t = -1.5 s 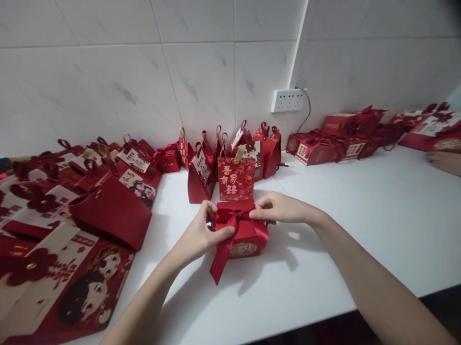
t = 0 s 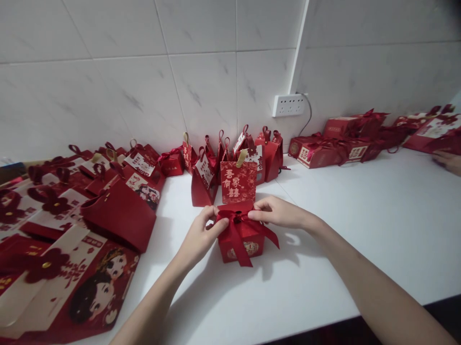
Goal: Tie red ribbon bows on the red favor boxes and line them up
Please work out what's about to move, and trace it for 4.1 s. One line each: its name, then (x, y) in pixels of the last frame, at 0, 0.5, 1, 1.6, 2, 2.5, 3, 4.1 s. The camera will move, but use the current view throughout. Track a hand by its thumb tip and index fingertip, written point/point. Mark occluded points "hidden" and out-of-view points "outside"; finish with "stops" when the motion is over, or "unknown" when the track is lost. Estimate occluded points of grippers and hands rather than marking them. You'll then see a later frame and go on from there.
red favor box with gold oval label and ribbon bow: (241, 235) (242, 233) (240, 233) (239, 214) (272, 170) (280, 172) (236, 212) (236, 215)
left hand: (228, 218)/(222, 224) (224, 210)/(218, 225) (224, 211)/(213, 224) (231, 223)/(222, 194) (206, 209)/(208, 202) (217, 215)/(218, 214) (195, 207)/(205, 199) (233, 227)/(232, 226)
right hand: (246, 219)/(262, 223) (250, 210)/(267, 214) (256, 252)/(241, 189) (252, 235)/(242, 181) (299, 167)/(270, 163) (294, 166)/(264, 169) (253, 231)/(239, 188) (250, 230)/(234, 198)

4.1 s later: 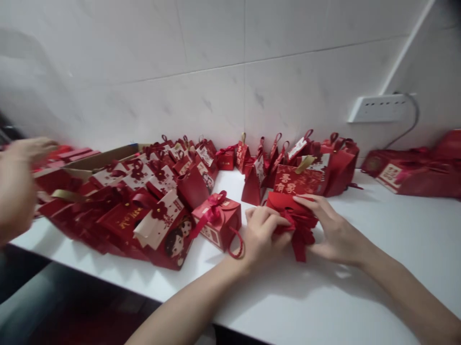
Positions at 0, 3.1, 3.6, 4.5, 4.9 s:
light red favor box with ribbon bow and cord handle: (218, 221) (218, 221) (218, 221) (302, 204) (291, 226)

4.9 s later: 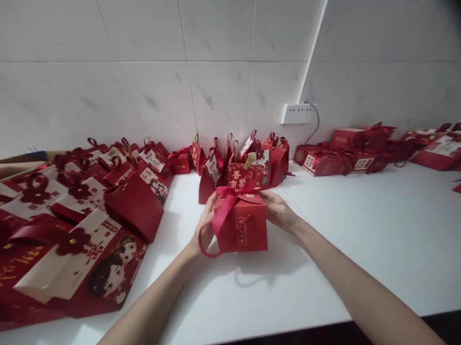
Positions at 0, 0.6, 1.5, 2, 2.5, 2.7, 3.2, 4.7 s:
light red favor box with ribbon bow and cord handle: (241, 221) (240, 219) (240, 225) (241, 225) (239, 226) (238, 226) (237, 226) (235, 211)
left hand: (218, 206)/(223, 195) (218, 209)/(220, 195) (225, 208)/(224, 200) (227, 204)/(227, 207) (220, 203)/(220, 212) (220, 204)/(219, 213) (221, 202)/(220, 209) (202, 200)/(204, 206)
right hand: (256, 201)/(248, 192) (256, 192)/(252, 204) (251, 245)/(246, 278) (267, 179)/(267, 196) (246, 202)/(256, 210) (249, 206)/(256, 211) (246, 237)/(241, 195) (238, 232)/(252, 179)

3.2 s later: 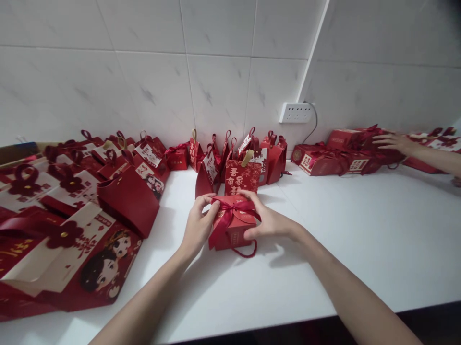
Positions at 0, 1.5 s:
light red favor box with ribbon bow and cord handle: (233, 223) (232, 207)
left hand: (218, 199)/(217, 206) (199, 197)/(201, 203)
right hand: (242, 234)/(238, 192) (234, 229)/(249, 177)

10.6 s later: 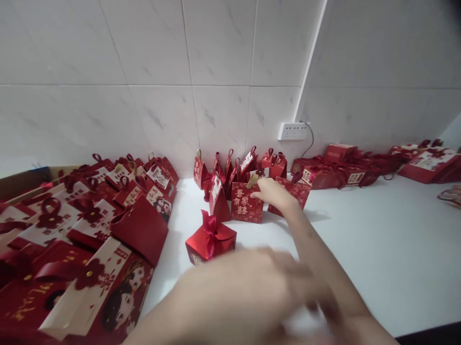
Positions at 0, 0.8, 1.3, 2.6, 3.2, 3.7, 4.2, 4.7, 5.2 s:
shiny dark red favor box with ribbon and cord handle: (211, 243) (211, 243) (211, 243) (248, 214) (267, 268) (268, 266) (252, 261) (248, 271) (233, 254)
red patterned gift bag with gold characters and gold loop: (247, 203) (225, 207) (204, 202) hidden (199, 199) stops
left hand: (322, 293)/(322, 288) (226, 197)/(219, 190) (194, 189)/(192, 190) (234, 185)/(235, 184) (243, 250)/(239, 237) (234, 238)/(226, 244) (200, 182)/(204, 189) (227, 177)/(234, 160) (198, 166)/(194, 154)
right hand: (253, 194)/(256, 191) (223, 190)/(226, 197) (220, 218)/(221, 211) (269, 235)/(242, 183) (286, 260)/(292, 243) (293, 268)/(304, 280) (317, 203)/(317, 211) (243, 178)/(235, 170) (267, 170)/(277, 145)

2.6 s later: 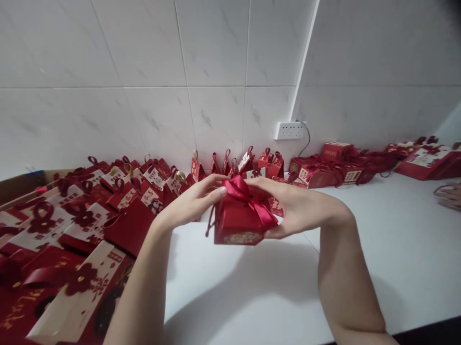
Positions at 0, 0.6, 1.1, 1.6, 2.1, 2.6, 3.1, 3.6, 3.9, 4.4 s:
shiny dark red favor box with ribbon and cord handle: (242, 215) (262, 269) (263, 267) (245, 262) (238, 272) (223, 256) (232, 263) (241, 266) (239, 266) (239, 258)
left hand: (227, 185)/(230, 184) (238, 251)/(234, 238) (229, 239)/(222, 245) (193, 183)/(198, 191) (219, 177)/(225, 161) (189, 167)/(184, 156) (187, 163)/(185, 149) (232, 237)/(225, 245) (230, 244)/(226, 243) (231, 236)/(227, 238)
right hand: (263, 235)/(237, 183) (281, 260)/(288, 243) (289, 268)/(300, 280) (311, 202)/(312, 210) (235, 178)/(228, 171) (258, 170)/(268, 145) (267, 171)/(269, 159) (251, 237)/(251, 246) (245, 245)/(249, 243) (245, 236)/(250, 231)

